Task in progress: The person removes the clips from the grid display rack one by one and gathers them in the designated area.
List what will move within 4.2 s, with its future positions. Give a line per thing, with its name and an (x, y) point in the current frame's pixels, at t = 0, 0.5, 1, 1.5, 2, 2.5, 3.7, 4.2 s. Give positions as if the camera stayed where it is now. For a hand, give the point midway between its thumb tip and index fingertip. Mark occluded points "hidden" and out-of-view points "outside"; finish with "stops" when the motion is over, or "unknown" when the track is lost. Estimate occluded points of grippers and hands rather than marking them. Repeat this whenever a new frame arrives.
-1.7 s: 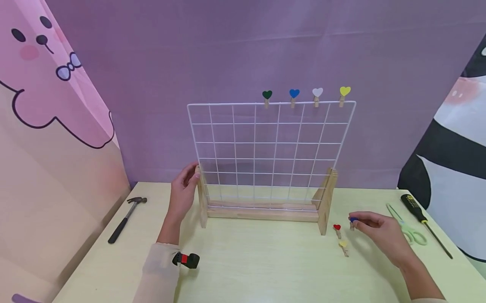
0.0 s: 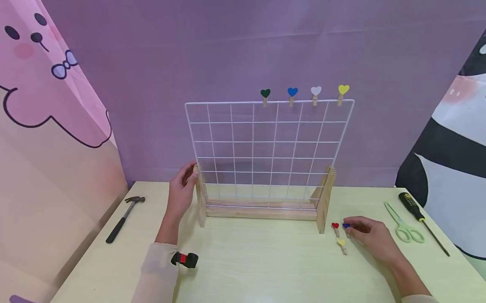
right hand: (348, 222) (348, 222) (356, 213) (365, 185) (371, 151) (372, 125) (324, 88) (305, 79)

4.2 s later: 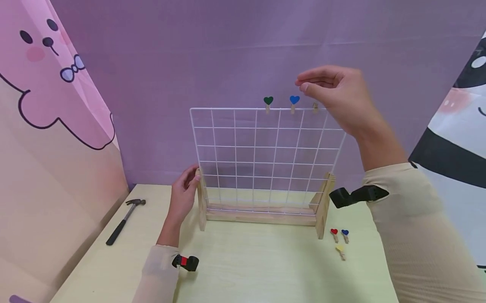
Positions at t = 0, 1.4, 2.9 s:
green heart clip: (268, 104) (267, 104) (274, 92)
right hand: (307, 88) (277, 99) (282, 91)

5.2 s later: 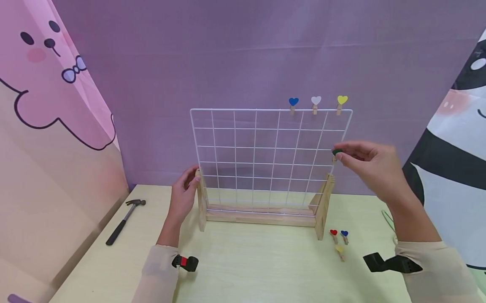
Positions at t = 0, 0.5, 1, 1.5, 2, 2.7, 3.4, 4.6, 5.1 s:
green heart clip: (336, 156) (342, 180) (354, 205) (360, 227) (355, 245) (351, 251) stops
right hand: (341, 154) (349, 177) (359, 201) (364, 221) (358, 237) (356, 245) (354, 245) (370, 194) (367, 163)

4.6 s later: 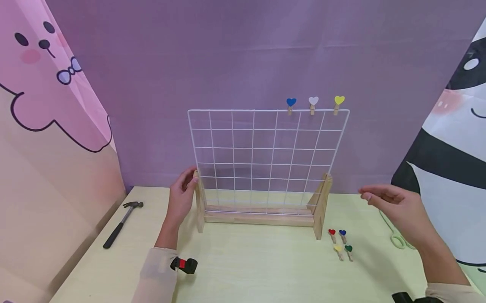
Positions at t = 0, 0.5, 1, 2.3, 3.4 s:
right hand: (367, 193) (364, 162) (366, 132) (339, 93) (302, 96)

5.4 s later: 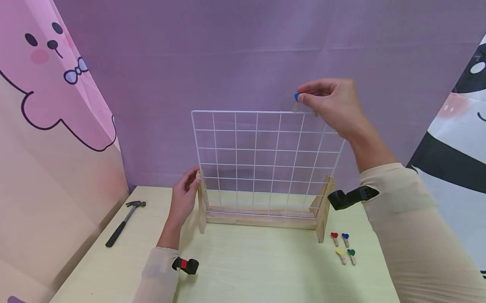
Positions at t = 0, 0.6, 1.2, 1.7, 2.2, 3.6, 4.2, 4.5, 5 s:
light blue heart clip: (296, 101) (306, 95) (323, 99) (341, 113) (350, 136) (361, 207) (362, 232) (360, 239) (358, 240)
right hand: (304, 98) (314, 93) (329, 98) (349, 112) (357, 135) (366, 202) (365, 226) (363, 231) (362, 233)

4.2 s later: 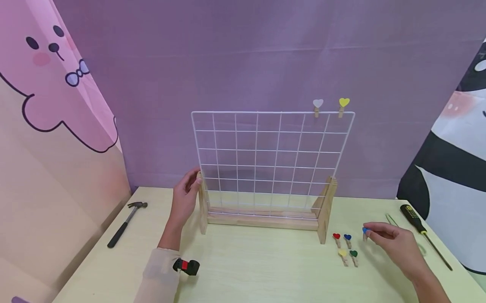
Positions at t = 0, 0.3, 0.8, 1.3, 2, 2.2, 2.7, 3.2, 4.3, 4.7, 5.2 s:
light blue heart clip: (365, 233) (363, 240) stops
right hand: (368, 226) (366, 232) (365, 233) (364, 236) (366, 232) (370, 231) (378, 203) (380, 161) (373, 103) (363, 95) (342, 98)

